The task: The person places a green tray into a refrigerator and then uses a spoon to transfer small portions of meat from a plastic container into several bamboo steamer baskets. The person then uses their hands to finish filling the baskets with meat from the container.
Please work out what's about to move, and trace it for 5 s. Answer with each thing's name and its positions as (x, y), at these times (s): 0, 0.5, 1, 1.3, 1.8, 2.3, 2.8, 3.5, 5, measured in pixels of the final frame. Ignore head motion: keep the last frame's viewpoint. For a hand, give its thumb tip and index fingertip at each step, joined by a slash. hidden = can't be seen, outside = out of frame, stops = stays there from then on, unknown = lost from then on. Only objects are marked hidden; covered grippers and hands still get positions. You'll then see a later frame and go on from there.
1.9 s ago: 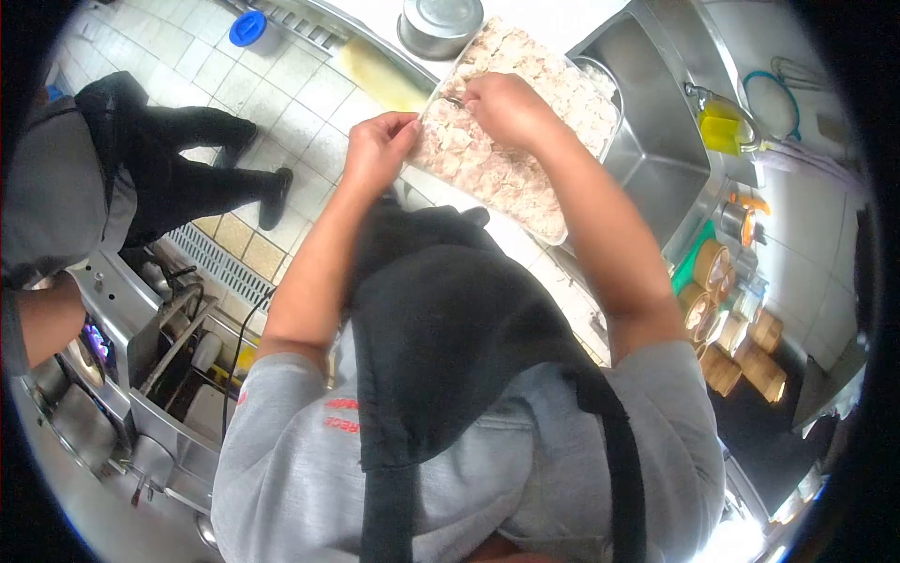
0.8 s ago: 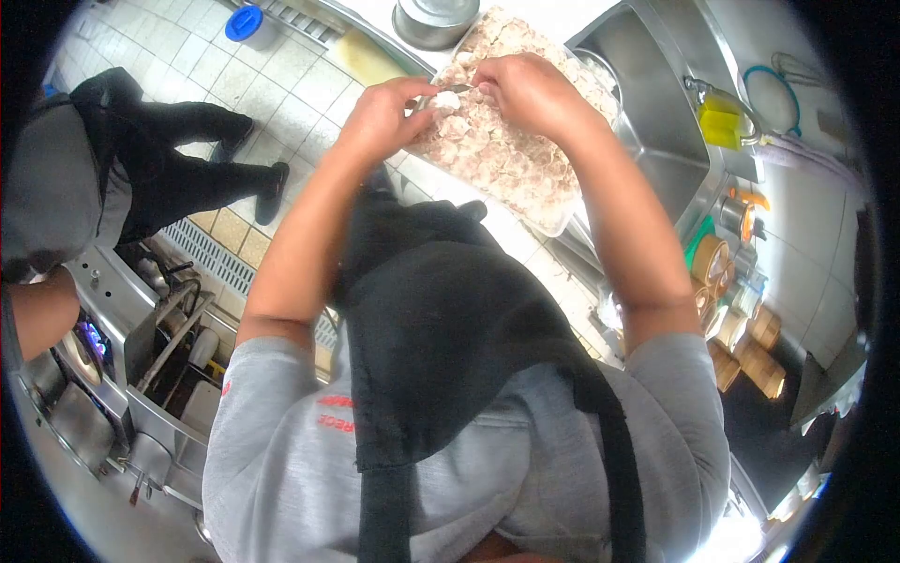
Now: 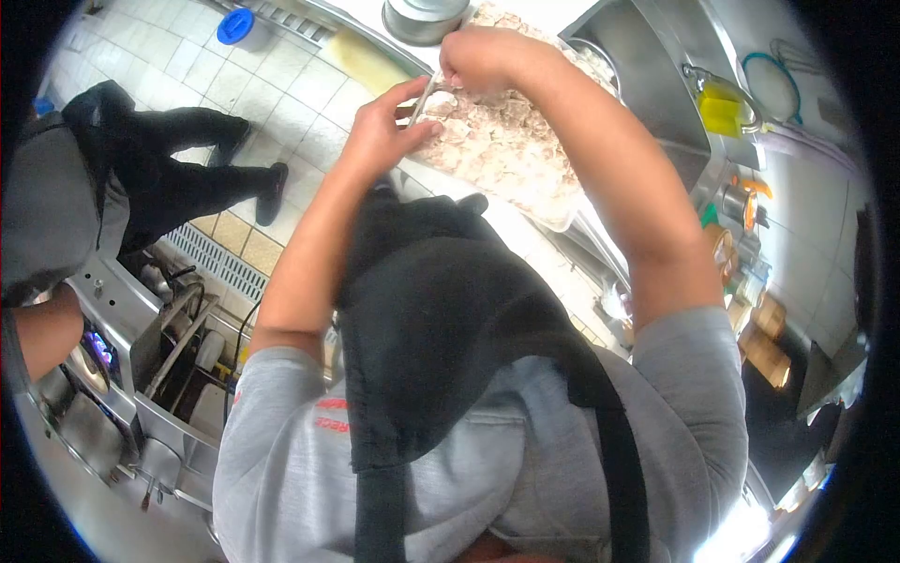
metal spoon: (426, 93) (463, 92) (501, 91) (488, 97) (479, 90) hidden hidden hidden (464, 105)
left hand: (435, 125)/(427, 85) (449, 132)/(434, 89) (454, 125)/(438, 96) (452, 123)/(447, 89) (438, 108)/(437, 84) (437, 112)/(434, 88) (427, 110)/(424, 85) (423, 110)/(423, 90) (436, 111)/(432, 77)
right hand: (462, 76)/(462, 75) (483, 90)/(488, 88) (517, 96)/(515, 92) (500, 93)/(499, 91) (499, 88)/(496, 85) (461, 79)/(452, 73) (457, 71)/(456, 67) (476, 80)/(474, 71) (484, 100)/(481, 97)

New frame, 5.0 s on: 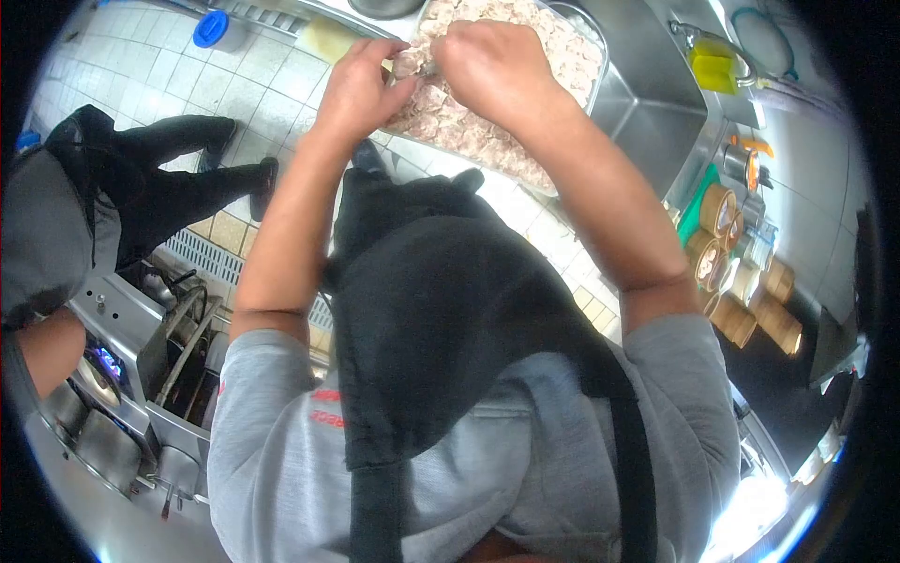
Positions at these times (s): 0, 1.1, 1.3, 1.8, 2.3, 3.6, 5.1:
metal spoon: (435, 69) (673, 305) (669, 335) (654, 355) (677, 300) (428, 55) (411, 76)
plastic container of meat dumplings: (489, 84) (489, 84) (489, 84) (489, 84) (489, 84) (490, 93) (507, 112)
meat dumpling: (409, 63) (689, 271) (721, 277) (735, 224) (759, 255) hidden hidden
left hand: (409, 80)/(402, 46) (659, 244)/(665, 226) (703, 264)/(711, 251) (726, 214)/(735, 211) (695, 234)/(708, 213) (392, 137)/(375, 129) (397, 131)/(373, 118)
right hand: (456, 61)/(453, 59) (673, 314)/(673, 309) (667, 344)/(667, 340) (649, 361)/(647, 359) (681, 311)/(678, 307) (455, 46)/(448, 45) (418, 69)/(413, 65)

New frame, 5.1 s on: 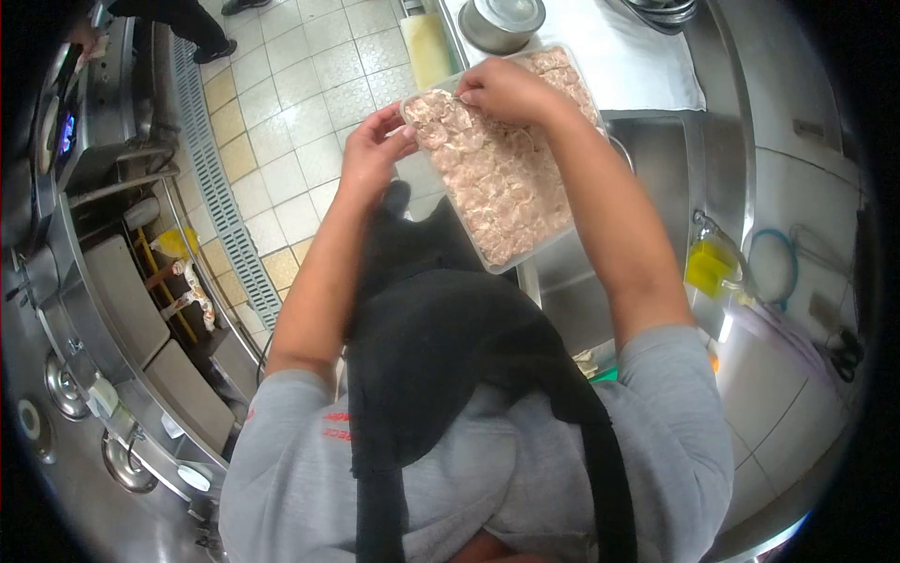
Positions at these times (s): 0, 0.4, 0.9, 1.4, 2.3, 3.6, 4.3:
metal spoon: (457, 97) (459, 98) (467, 101) (466, 85) (506, 59) (552, 128) (552, 128)
meat dumpling: (426, 111) (426, 111) (430, 114) (433, 112) (439, 118) (441, 121) (440, 91)
meat dumpling: (443, 106) (443, 106) (443, 106) (443, 106) (443, 106) (460, 123) (474, 99)
left hand: (411, 127)/(403, 107) (418, 130)/(403, 99) (442, 143)/(426, 111) (441, 146)/(430, 125) (434, 140)/(426, 114) (430, 133)/(436, 98) (440, 111)/(443, 77)
right hand: (466, 95)/(466, 92) (469, 94)/(466, 94) (480, 98)/(470, 92) (494, 81)/(490, 75) (535, 61)/(530, 58) (452, 134)/(445, 93) (462, 106)/(461, 77)

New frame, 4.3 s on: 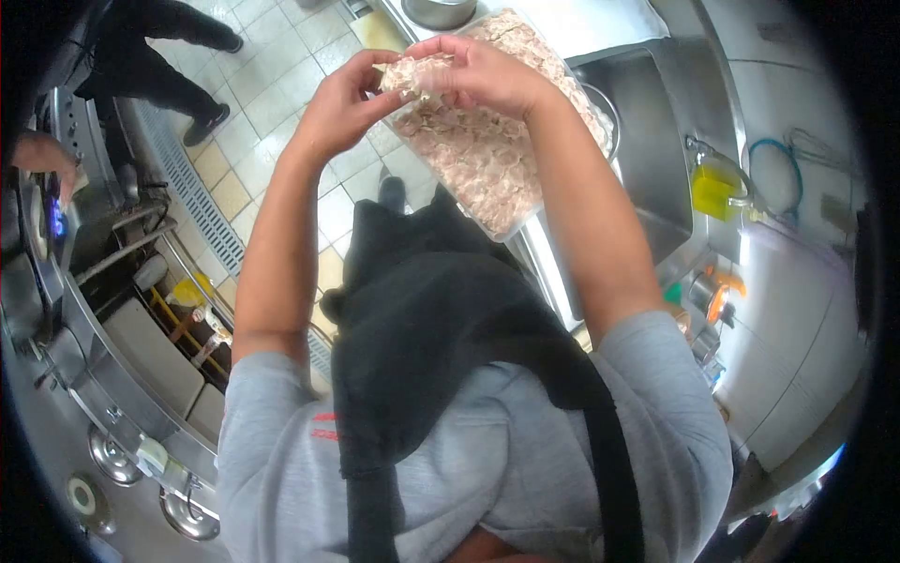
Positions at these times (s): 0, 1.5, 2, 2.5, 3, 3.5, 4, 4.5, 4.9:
meat dumpling: (398, 77) (681, 339) (676, 332) (681, 342) hidden hidden hidden hidden hidden
meat dumpling: (430, 75) (679, 358) (674, 347) (676, 353) hidden hidden hidden hidden hidden
left hand: (403, 96)/(398, 63) (674, 342)/(687, 335) (669, 336)/(684, 328) (622, 309)/(634, 290) (404, 110)/(402, 90) (427, 101)/(414, 104) (376, 116)/(356, 98) (390, 123)/(372, 107) (400, 133)/(372, 110)
right hand: (422, 85)/(415, 59) (675, 358)/(683, 356) (668, 349)/(678, 346) (678, 364)/(681, 358) (573, 211)/(573, 183) (550, 111)/(549, 99) (539, 102)/(544, 98) (530, 105)/(537, 99) (528, 95)/(533, 93)

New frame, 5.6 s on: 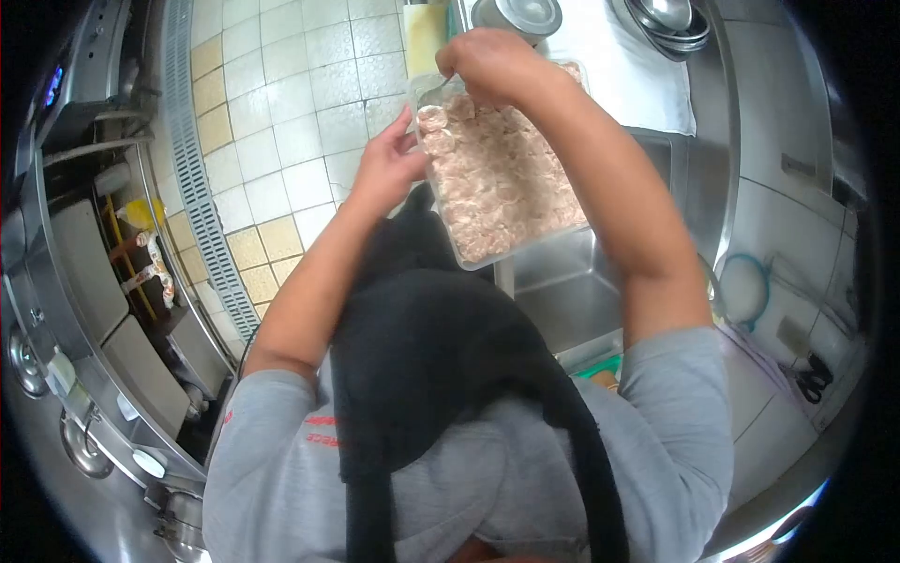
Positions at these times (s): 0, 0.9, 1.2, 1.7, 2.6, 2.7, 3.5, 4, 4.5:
metal spoon: (440, 84) (463, 99) (488, 73) (493, 76) (537, 150) (533, 153) (478, 130) (507, 91) (459, 85)
meat dumpling: (432, 120) (447, 125) (445, 117) (459, 124) (449, 114) (447, 109) (444, 96) hidden hidden
left hand: (430, 154)/(411, 110) (446, 145)/(432, 106) (447, 137)/(431, 110) (472, 145)/(440, 121) (453, 127)/(450, 92) (450, 127)/(449, 92) (444, 108)/(446, 87) (443, 121)/(457, 88) (441, 123)/(441, 92)
right hand: (485, 76)/(458, 69) (519, 93)/(494, 81) (542, 88)/(522, 67) (542, 80)/(527, 68) (561, 176)/(556, 166) (559, 178)/(553, 167) (520, 141)/(510, 133) (537, 106)/(533, 98) (477, 76)/(479, 71)

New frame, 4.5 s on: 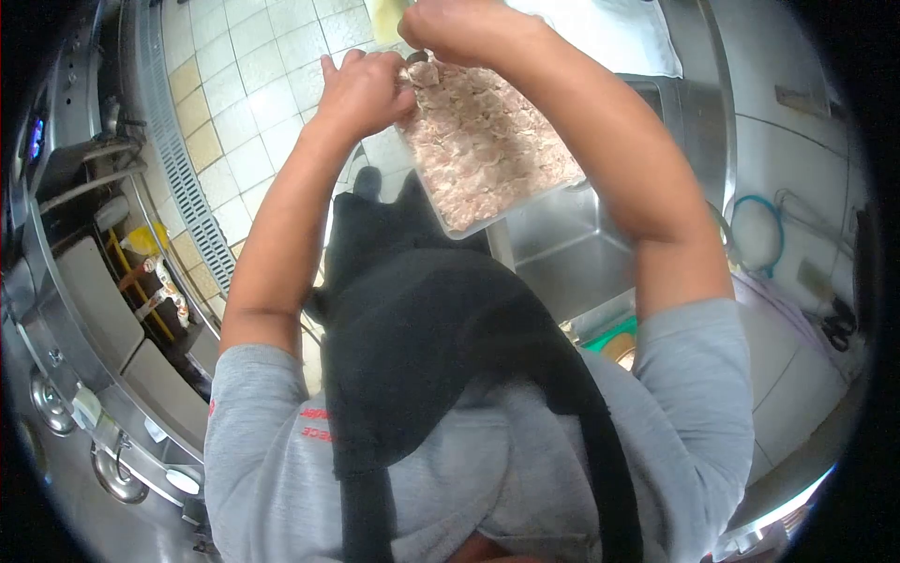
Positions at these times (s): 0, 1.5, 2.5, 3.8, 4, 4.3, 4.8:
metal spoon: (418, 55) (435, 60) hidden (432, 63) (430, 61) (429, 61) (492, 58)
left hand: (402, 93)/(399, 64) (405, 86)/(418, 50) stops
right hand: (429, 40)/(432, 35) (449, 28)/(453, 29) (430, 52)/(431, 45) (451, 34)/(453, 36) (448, 34)/(452, 31) (444, 38)/(442, 32) (522, 46)/(522, 44)

